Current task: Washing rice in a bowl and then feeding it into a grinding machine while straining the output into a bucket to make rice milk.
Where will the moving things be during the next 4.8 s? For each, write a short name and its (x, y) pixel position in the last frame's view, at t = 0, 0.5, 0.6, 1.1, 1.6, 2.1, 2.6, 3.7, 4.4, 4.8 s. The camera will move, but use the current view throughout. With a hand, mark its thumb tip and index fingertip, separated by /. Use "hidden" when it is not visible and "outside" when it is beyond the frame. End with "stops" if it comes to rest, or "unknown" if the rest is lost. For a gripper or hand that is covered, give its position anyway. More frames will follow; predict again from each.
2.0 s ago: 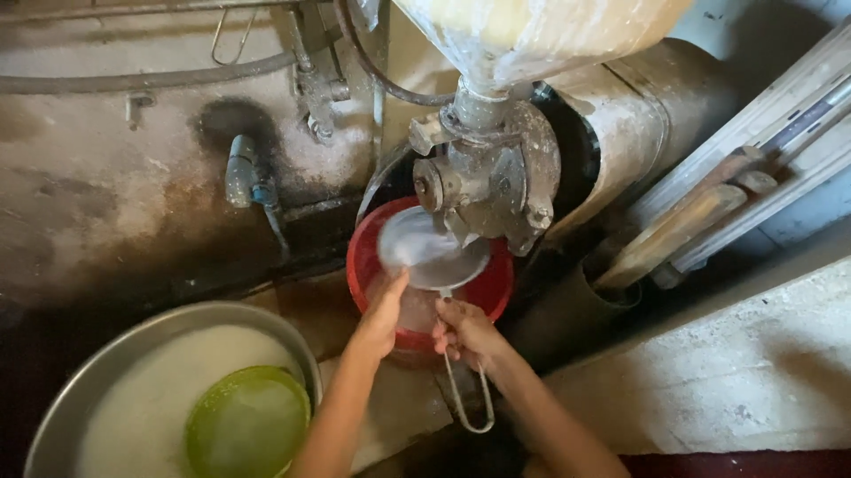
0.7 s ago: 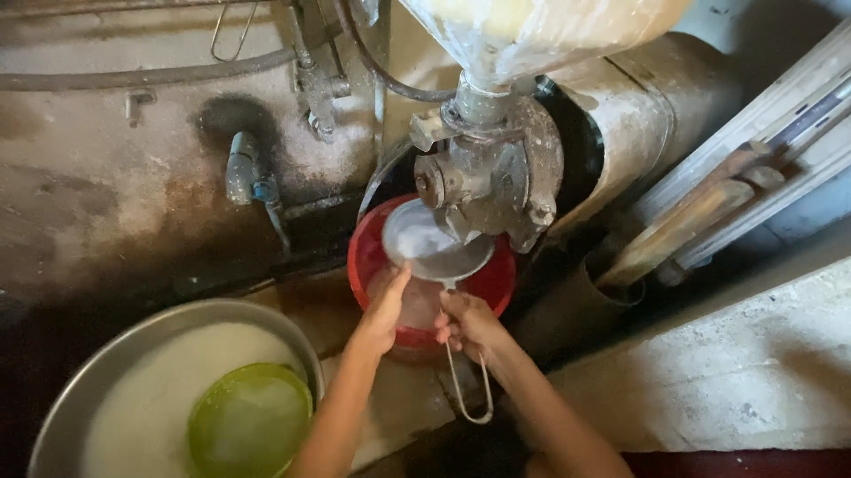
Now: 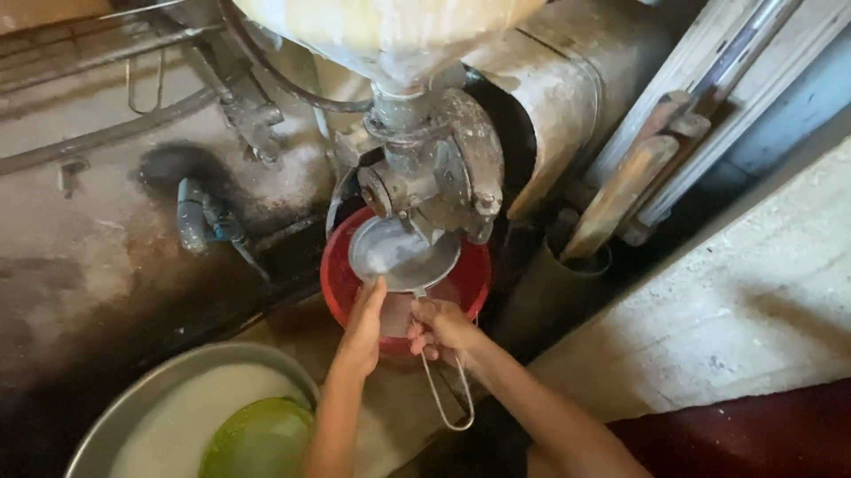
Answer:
metal mesh strainer with wire handle: (406, 256) (400, 258) (416, 247) (414, 246) (413, 251) (418, 246) (426, 241) (432, 250) stops
green plastic bowl: (258, 443) (258, 443) (258, 443) (258, 443) (258, 443) (258, 443) (258, 443) (258, 443) (258, 443) (249, 465)
left hand: (386, 262)/(367, 270) (381, 262)/(365, 273) (375, 270)/(362, 281) (375, 268)/(361, 281) (378, 267)/(363, 275) (384, 260)/(368, 271) (370, 334)/(352, 317) (219, 371)/(237, 381) outside outside
right hand: (415, 302)/(412, 312) (415, 307)/(413, 315) (416, 302)/(413, 311) (416, 299)/(414, 309) (420, 304)/(418, 314) (420, 299)/(420, 310) (396, 281)/(391, 293) outside outside outside

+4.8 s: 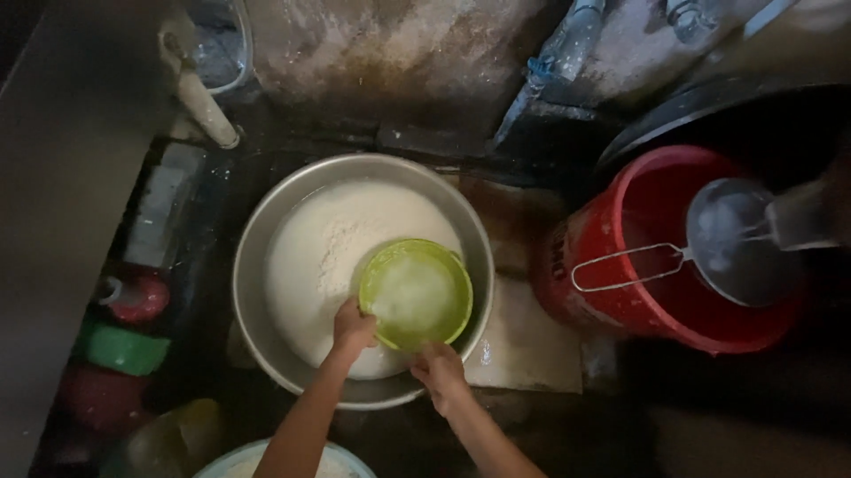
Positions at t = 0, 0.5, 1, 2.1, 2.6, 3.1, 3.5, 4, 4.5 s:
green plastic bowl: (415, 295) (425, 258) (413, 227) (433, 280) stops
left hand: (369, 319)/(371, 308) (363, 288)/(366, 293) (303, 275)/(286, 277) (393, 232)/(389, 219) (372, 231)/(358, 230) (437, 259)/(428, 251) (345, 260)/(335, 245) (334, 265)/(339, 267) (436, 258)/(432, 250)
right hand: (422, 341)/(418, 345) (421, 280)/(475, 251) (419, 273)/(426, 221) (460, 293)/(489, 279) (464, 307)/(486, 284) (459, 298)/(481, 279) stops

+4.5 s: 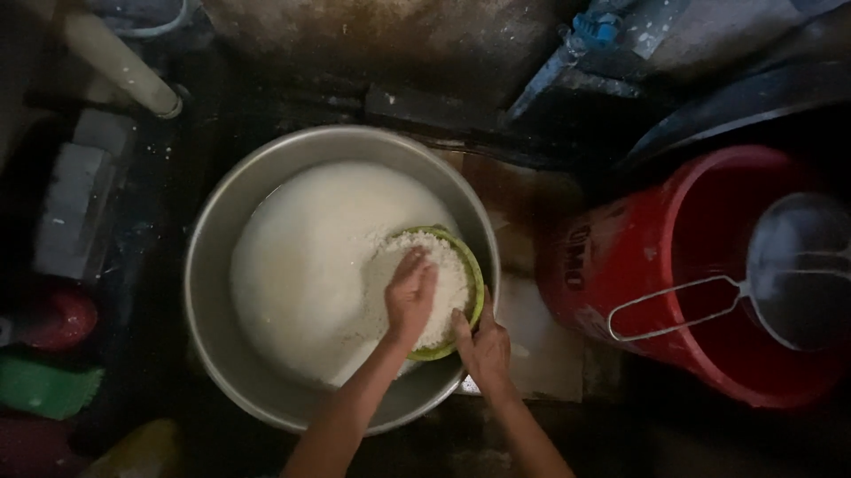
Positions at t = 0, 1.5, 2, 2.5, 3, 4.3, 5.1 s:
green plastic bowl: (428, 293) (430, 294) (429, 293) (431, 279) stops
left hand: (434, 266)/(430, 255) (417, 270)/(409, 260) (357, 248)/(343, 228) (302, 260)/(304, 260) (333, 271)/(328, 281) (321, 272)/(303, 258) (320, 260)/(294, 231)
right hand: (457, 315)/(485, 289) (460, 314)/(481, 292) (460, 311)/(479, 294) (482, 279)/(500, 261) (498, 306)/(506, 294) (441, 359)/(443, 339) (403, 357)/(386, 333)

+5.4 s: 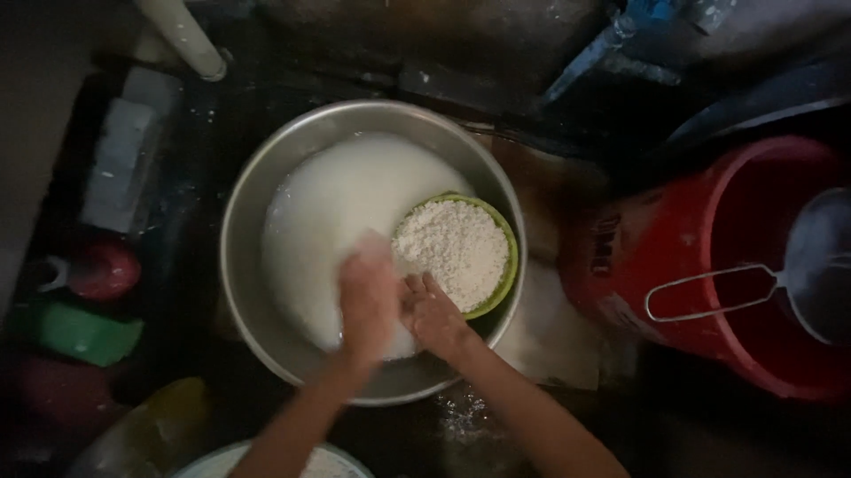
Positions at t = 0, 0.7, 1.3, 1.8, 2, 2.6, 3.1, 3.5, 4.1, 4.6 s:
metal mesh strainer with wire handle: (818, 270) (818, 270) (818, 270) (818, 270) (818, 270) (818, 270) (823, 268) (789, 248) (790, 246) (796, 251)
left hand: (400, 284)/(400, 267) (369, 258)/(361, 230) (453, 320)/(451, 300) (358, 264)/(346, 244) (345, 262)/(336, 240) (433, 191)/(423, 168) (679, 316)/(638, 251) (726, 363)/(700, 323) (747, 336)/(723, 284) (743, 351)/(743, 297)
right hand: (409, 309)/(402, 302) (421, 326)/(395, 299) (411, 325)/(393, 302) (450, 327)/(413, 291) (443, 323)/(434, 306) (610, 400)/(595, 377) (791, 311)/(764, 297) (768, 261)/(749, 262) (801, 319)/(769, 321) (845, 336)/(793, 336)

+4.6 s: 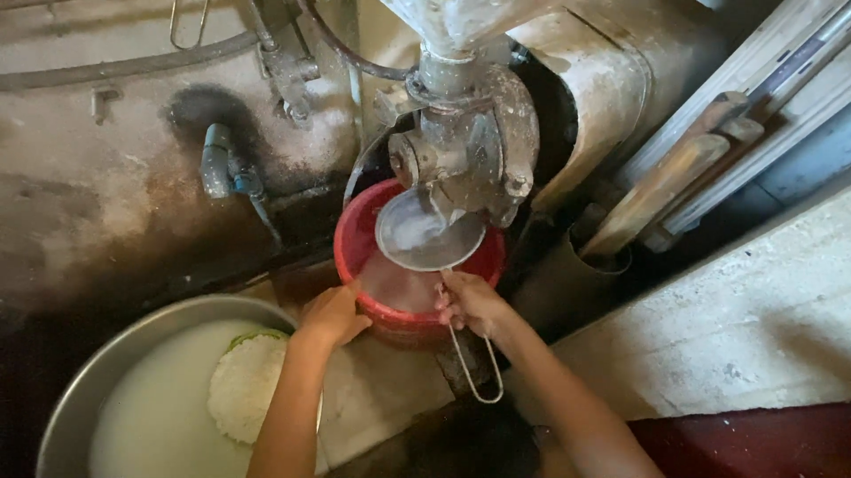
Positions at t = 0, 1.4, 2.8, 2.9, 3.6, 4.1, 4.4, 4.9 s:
left hand: (367, 319)/(362, 289) (346, 317)/(339, 281) (371, 210)/(375, 232) (377, 201)/(381, 224) (339, 219)/(376, 238) (354, 247)/(340, 247) (325, 301)/(325, 291) (328, 288)/(327, 287)
right hand: (445, 267)/(438, 282) (441, 264)/(432, 281) (435, 264)/(427, 283) (440, 262)/(430, 278) (440, 264)/(431, 280) (406, 261)/(394, 269) (397, 253)/(384, 258) (408, 270)/(423, 265)

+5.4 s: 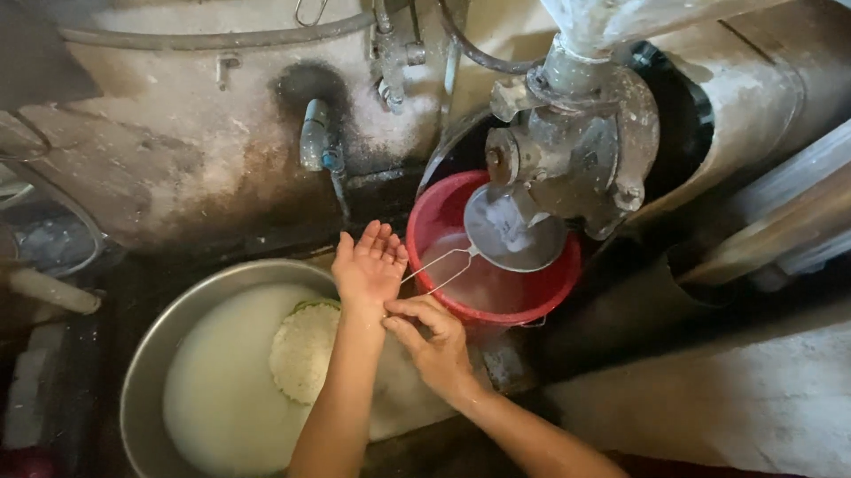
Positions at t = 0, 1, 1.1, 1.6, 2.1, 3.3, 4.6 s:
left hand: (345, 233)/(376, 227) (292, 229)/(313, 223) (289, 229)/(309, 224) (284, 230)/(300, 225) (176, 354)/(177, 356) (289, 420)/(293, 410) (231, 423)/(211, 401)
right hand: (387, 322)/(387, 310) (472, 233)/(467, 237) (489, 236)/(482, 240) (507, 263)/(500, 266) (296, 413)/(289, 415) (259, 410)/(230, 405) (198, 421)/(201, 392)

